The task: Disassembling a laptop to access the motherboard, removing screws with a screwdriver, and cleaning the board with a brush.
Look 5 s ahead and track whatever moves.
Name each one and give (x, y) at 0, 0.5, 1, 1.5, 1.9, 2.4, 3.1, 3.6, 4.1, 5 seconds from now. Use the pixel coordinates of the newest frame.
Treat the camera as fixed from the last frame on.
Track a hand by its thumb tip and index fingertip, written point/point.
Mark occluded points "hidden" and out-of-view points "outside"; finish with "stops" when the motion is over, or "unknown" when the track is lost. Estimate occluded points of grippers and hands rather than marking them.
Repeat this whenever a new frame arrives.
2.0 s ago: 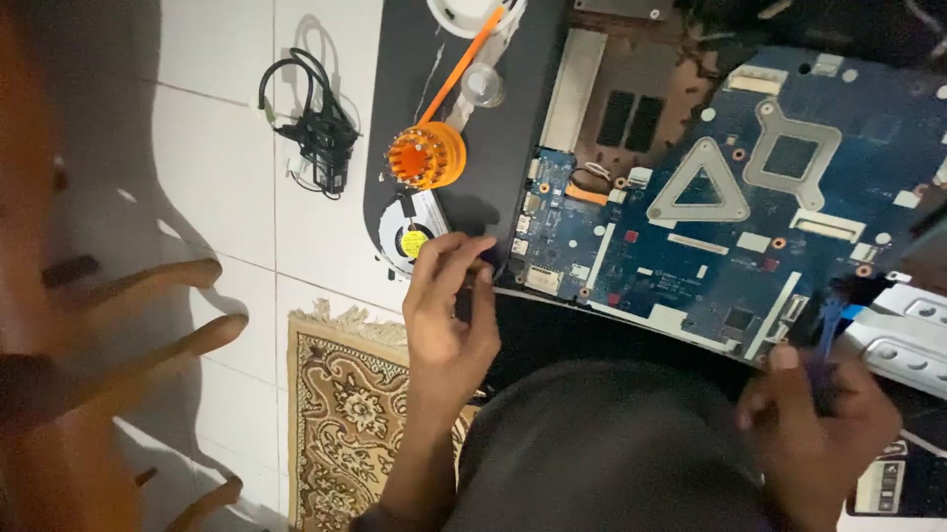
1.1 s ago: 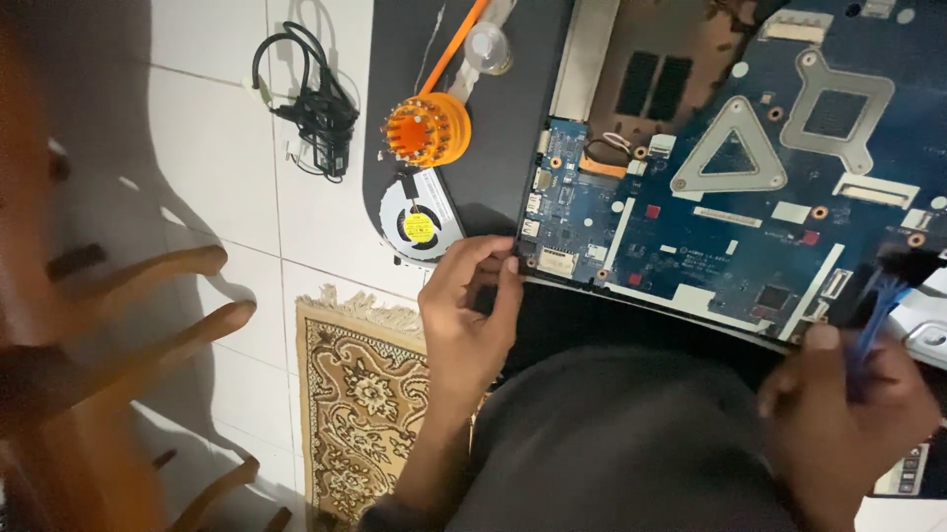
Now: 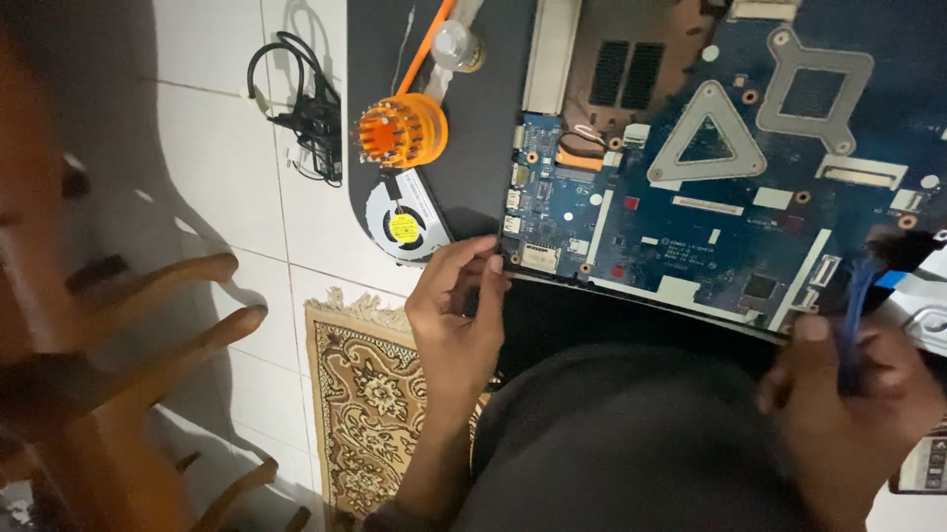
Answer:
blue cleaning brush: (852, 322) (866, 301) hidden hidden hidden (931, 364) (886, 334) (871, 340) (879, 357) (841, 373)
left hand: (502, 265)/(498, 242) (499, 276)/(482, 240) (501, 286)/(487, 254) (498, 296)/(478, 259) (495, 303)/(483, 266) (497, 301)/(483, 258) (513, 291)/(490, 253) (514, 286)/(497, 247) (508, 274)/(493, 246) (493, 264)/(483, 250)
right hand: (813, 318)/(805, 344) (834, 320)/(839, 333) (907, 356)/(892, 345) outside outside/(929, 443) (889, 377)/(894, 378) (845, 351)/(854, 369) (835, 341)/(844, 362) (833, 342)/(848, 334) (796, 355)/(799, 355)

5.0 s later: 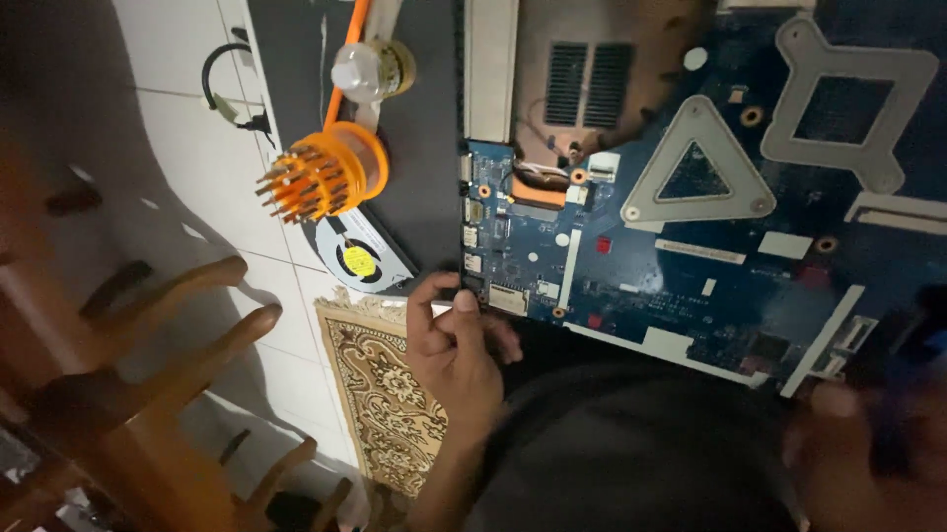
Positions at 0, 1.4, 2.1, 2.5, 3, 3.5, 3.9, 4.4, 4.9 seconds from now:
blue cleaning brush: (895, 406) (878, 384) (897, 367) (871, 366) (879, 387) (845, 402) (844, 401) (838, 409) (833, 428)
left hand: (464, 298)/(455, 280) (472, 283)/(461, 279) (447, 301)/(457, 268) (452, 291)/(446, 280) (455, 290)/(464, 277) (460, 291)/(468, 273) (467, 294)/(475, 266) (461, 292)/(465, 282) (481, 317)/(454, 271)
right hand: (837, 382)/(841, 381) (811, 391)/(815, 382) (808, 368)/(829, 374) (811, 350)/(840, 366) (787, 384)/(824, 361) (768, 382)/(778, 383) (769, 384)/(778, 383) (761, 399)/(752, 438) (763, 406)/(769, 406)

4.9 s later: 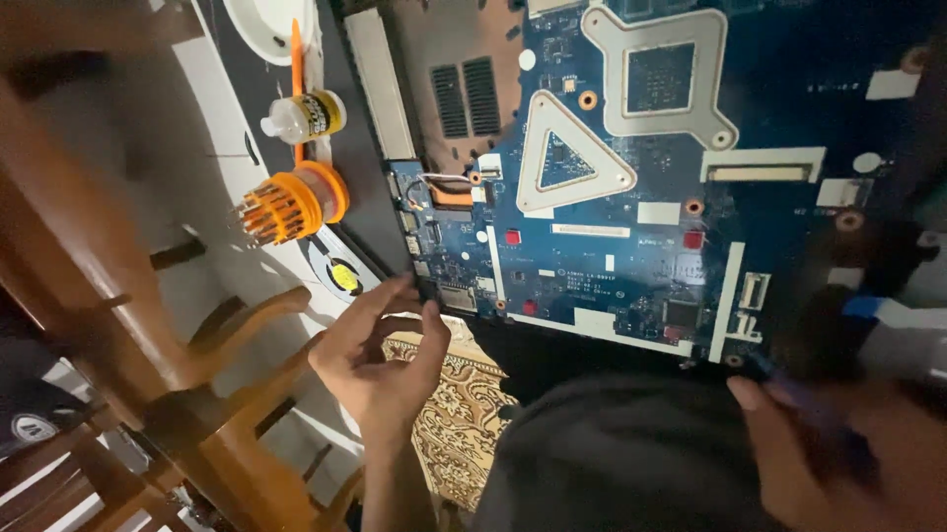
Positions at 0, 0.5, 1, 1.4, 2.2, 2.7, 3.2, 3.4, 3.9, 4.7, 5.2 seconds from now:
blue cleaning brush: (821, 421) (838, 404) (890, 408) hidden hidden hidden hidden hidden (914, 362) (885, 359) (888, 367)
left hand: (433, 315)/(405, 278) (438, 300)/(413, 279) (438, 309)/(419, 280) (447, 308)/(428, 288) (443, 313)/(436, 296) (445, 312)/(437, 295) (439, 309)/(427, 294) (443, 312)/(425, 287) (432, 313)/(422, 292) (421, 296)/(415, 282) (429, 306)/(408, 277)
right hand: (744, 400)/(752, 400) (771, 404)/(792, 404) (839, 397)/(849, 384) (852, 412)/(845, 415) unknown

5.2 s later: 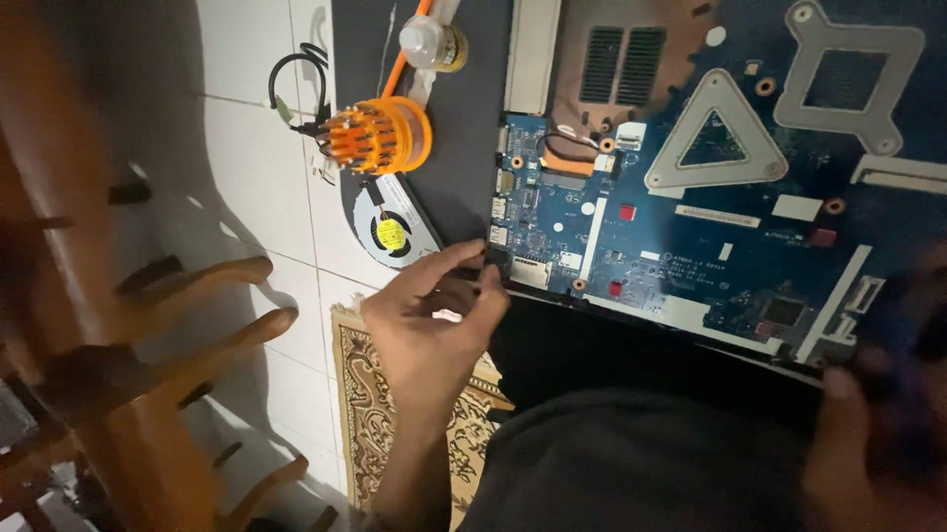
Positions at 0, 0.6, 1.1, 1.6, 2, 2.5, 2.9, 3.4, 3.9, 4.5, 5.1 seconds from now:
blue cleaning brush: (895, 406) (878, 374) (512, 256) (684, 165) (830, 148) (806, 148) stops
black and orange screwdriver: hidden hidden hidden hidden hidden outside outside (657, 394) (589, 390) (598, 384) (604, 385)
left hand: (497, 282)/(478, 247) (530, 308)/(488, 265) (514, 295)/(491, 259) (523, 287)/(497, 253) (517, 290)/(483, 255) (516, 295)/(488, 260) (517, 282)/(485, 253) (506, 294)/(487, 264) (510, 287)/(486, 260) stops
right hand: (836, 390)/(872, 346) (838, 387)/(841, 366) (531, 276)/(515, 248) (718, 227)/(691, 180) (843, 222)/(903, 158) outside unknown

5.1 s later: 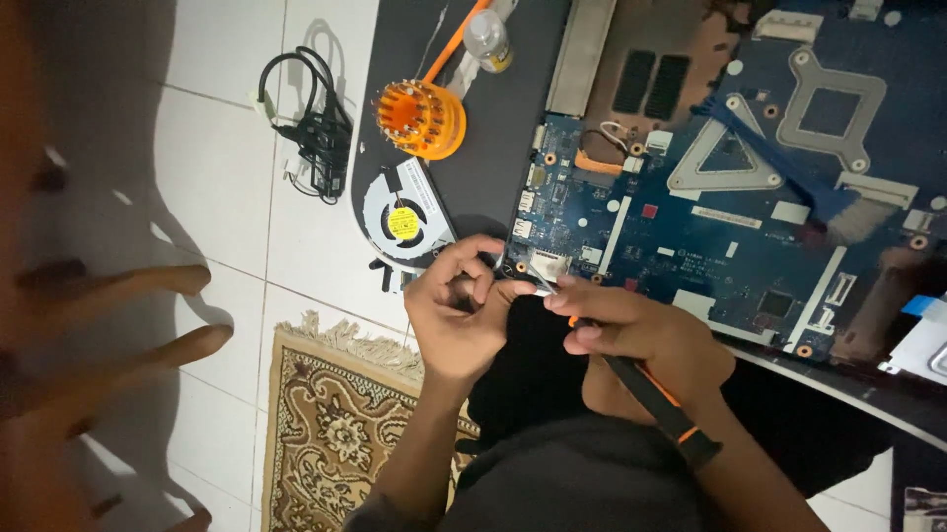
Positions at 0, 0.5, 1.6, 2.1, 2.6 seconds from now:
black and orange screwdriver: (621, 365) (620, 368) (599, 357) (642, 366) hidden
right hand: (569, 345)/(574, 338) (576, 329)/(577, 342) (574, 319)/(558, 303) (597, 340)/(615, 334) (880, 338)/(877, 293)

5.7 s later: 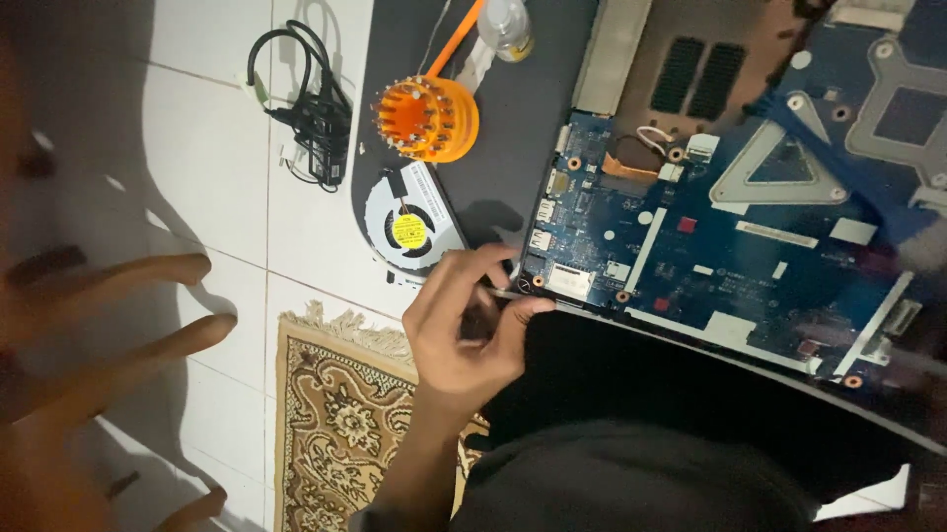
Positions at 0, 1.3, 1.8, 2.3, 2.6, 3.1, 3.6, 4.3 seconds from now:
black and orange screwdriver: hidden (657, 391) (647, 394) (659, 399) (658, 399) (649, 398) (641, 402) (633, 405)
left hand: (549, 294)/(516, 249) (531, 293)/(508, 253) (518, 296)/(506, 251) stops

